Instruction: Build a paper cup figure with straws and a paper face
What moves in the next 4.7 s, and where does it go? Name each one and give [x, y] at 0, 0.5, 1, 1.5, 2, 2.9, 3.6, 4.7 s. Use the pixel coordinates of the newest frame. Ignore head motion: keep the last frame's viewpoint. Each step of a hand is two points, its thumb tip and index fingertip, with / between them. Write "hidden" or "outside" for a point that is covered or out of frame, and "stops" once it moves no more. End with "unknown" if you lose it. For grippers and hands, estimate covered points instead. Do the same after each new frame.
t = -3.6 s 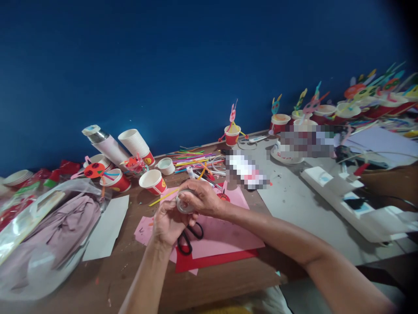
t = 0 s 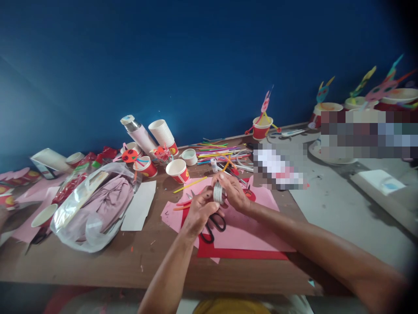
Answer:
roll of clear tape: [218, 194] [217, 194] [216, 194] [219, 191] [215, 188] [205, 185] [206, 193] [207, 191]
left hand: [219, 203]/[224, 198] [218, 206]/[223, 202] [217, 200]/[224, 200] [219, 203]/[225, 196] [215, 194]/[219, 192] [197, 186]/[203, 182] [200, 194]/[202, 192] [203, 192]/[206, 191]
right hand: [220, 176]/[215, 188] [218, 176]/[217, 190] [218, 176]/[218, 190] [220, 171]/[217, 183] [220, 171]/[214, 183] [208, 189]/[206, 183] [209, 192]/[204, 189] [208, 194]/[206, 190]

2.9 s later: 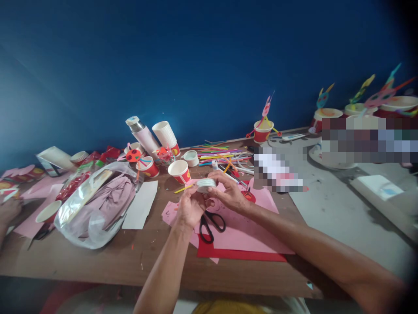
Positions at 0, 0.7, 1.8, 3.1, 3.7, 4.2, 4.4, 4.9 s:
roll of clear tape: [206, 185] [207, 193] [208, 191] [209, 194] [210, 195] [211, 191] [211, 192] [211, 194]
left hand: [199, 186]/[205, 182] [201, 194]/[203, 192] [204, 192]/[207, 191] [202, 198]/[207, 195] [205, 198]/[209, 194] [204, 197]/[209, 194] [205, 196]/[208, 196] [204, 196]/[206, 196]
right hand: [209, 189]/[207, 183] [210, 192]/[206, 189] [209, 194]/[207, 190] [207, 198]/[207, 191] [207, 200]/[204, 193] [212, 194]/[209, 188] [211, 195]/[209, 190] [210, 197]/[206, 192]

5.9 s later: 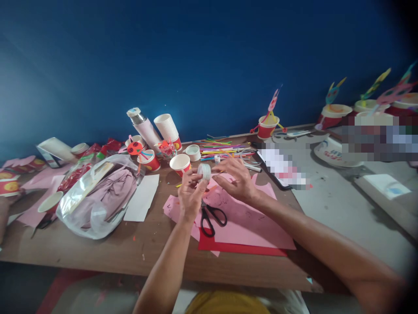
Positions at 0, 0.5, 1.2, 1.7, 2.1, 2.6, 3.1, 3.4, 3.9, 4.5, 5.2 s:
roll of clear tape: [204, 174] [201, 177] [211, 176] [214, 180] [212, 182] [207, 185] [201, 179] [203, 179] [208, 180] [218, 186] [219, 190]
left hand: [206, 181]/[204, 177] [209, 183]/[206, 179] [210, 182]/[210, 179] [208, 184]/[210, 181] [210, 184]/[208, 178] [207, 184]/[209, 179] [204, 180]/[201, 172] [206, 181]/[202, 172] [212, 184]/[207, 171] [220, 195]/[212, 171] [217, 190]/[217, 175]
right hand: [215, 177]/[213, 172] [216, 176]/[214, 179] [222, 174]/[219, 177] [224, 177]/[226, 179] [222, 179]/[223, 183] [218, 175]/[215, 180] [212, 182]/[209, 183] [213, 181]/[212, 182] [217, 176]/[217, 178] [225, 165]/[226, 167] [222, 172]/[224, 173]

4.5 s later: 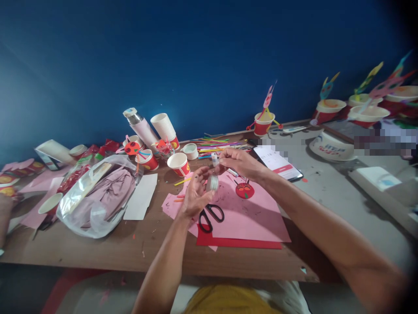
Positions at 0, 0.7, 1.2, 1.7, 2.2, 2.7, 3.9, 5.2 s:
roll of clear tape: [214, 182] [215, 187] [214, 189] [215, 189] [215, 194] [221, 201] [202, 191] [215, 199]
left hand: [215, 191]/[208, 169] [213, 187]/[213, 173] [217, 189]/[214, 171] [217, 189]/[214, 172] [210, 182]/[212, 175] [214, 185]/[215, 183] [200, 176]/[199, 175] [199, 178]/[201, 179]
right hand: [220, 162]/[221, 163] [217, 169]/[219, 170] [217, 169]/[219, 171] [217, 171]/[218, 173] [217, 175]/[217, 177] [218, 180]/[217, 182] [206, 186]/[205, 184] [208, 189]/[211, 192]

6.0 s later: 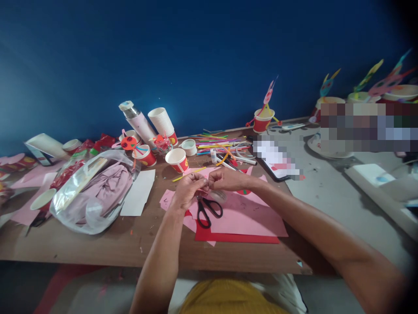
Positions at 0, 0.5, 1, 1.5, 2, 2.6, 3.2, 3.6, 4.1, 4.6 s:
roll of clear tape: [217, 195] [217, 195] [203, 177] [188, 172] [188, 199] [188, 209] [188, 216] [201, 213] [218, 220] [222, 210]
black-handled scissors: [205, 207] [205, 207] [205, 207] [205, 207] [202, 208] [211, 207] [231, 208] [214, 210] stops
left hand: [208, 179]/[204, 181] [207, 180]/[202, 181] [189, 171]/[186, 173] [172, 173]/[171, 174] [171, 202]/[168, 203] [174, 213]/[173, 213] [175, 215]/[174, 217] [182, 218]/[181, 218] [195, 232]/[192, 235] [195, 237]/[193, 240]
right hand: [213, 186]/[218, 188] [213, 185]/[214, 187] [217, 158]/[213, 156] [212, 167]/[209, 170] [202, 217]/[208, 203] [220, 210]/[220, 206] [246, 214]/[237, 207] [230, 206]/[227, 194] [220, 222]/[217, 218] [222, 217]/[222, 212]

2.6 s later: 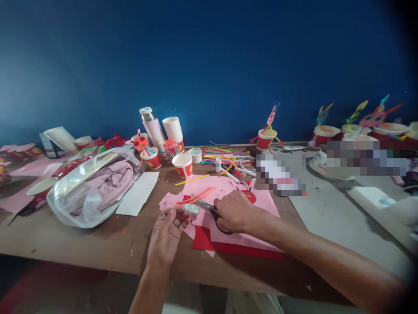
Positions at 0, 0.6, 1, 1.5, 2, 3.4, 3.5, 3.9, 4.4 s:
roll of clear tape: [191, 209] [191, 215] [205, 213] [222, 222] [227, 212] [227, 229] [228, 228] [227, 225] [226, 225]
black-handled scissors: [214, 212] [235, 215] [219, 214] stops
left hand: [178, 210]/[175, 212] [179, 212]/[177, 214] [186, 215]/[183, 216] [198, 230]/[194, 234] [197, 236]/[194, 240] [211, 233]/[212, 226] [211, 233]/[211, 226] [212, 235]/[211, 228] [212, 236]/[206, 239]
right hand: [223, 216]/[223, 213] [251, 221]/[241, 215] [235, 210]/[231, 199] [224, 224]/[220, 222] [227, 218]/[226, 216] [232, 236]/[222, 227] [231, 235]/[223, 226] [229, 232]/[224, 226] [228, 232]/[225, 226]

